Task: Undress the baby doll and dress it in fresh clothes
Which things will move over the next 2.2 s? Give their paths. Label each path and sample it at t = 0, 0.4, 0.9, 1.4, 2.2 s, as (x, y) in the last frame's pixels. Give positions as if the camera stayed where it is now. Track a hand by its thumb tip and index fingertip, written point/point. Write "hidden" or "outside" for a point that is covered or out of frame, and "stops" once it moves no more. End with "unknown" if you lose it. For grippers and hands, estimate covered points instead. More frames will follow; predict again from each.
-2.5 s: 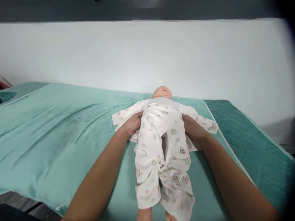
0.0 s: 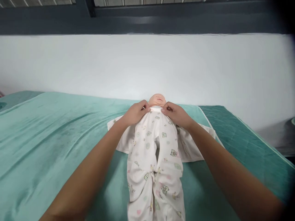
white patterned baby pants: (155, 160) (155, 160) (160, 169) stops
white long-sleeved baby shirt: (159, 129) (159, 129) (162, 133) (166, 145) (163, 142)
left hand: (151, 109)/(148, 112) (143, 113)/(145, 113) (128, 143)/(134, 136) (148, 160)/(152, 146) (123, 128)/(120, 134)
right hand: (163, 110)/(166, 113) (165, 110)/(166, 112) (188, 153)/(186, 148) (180, 166)/(171, 163) (197, 134)/(197, 137)

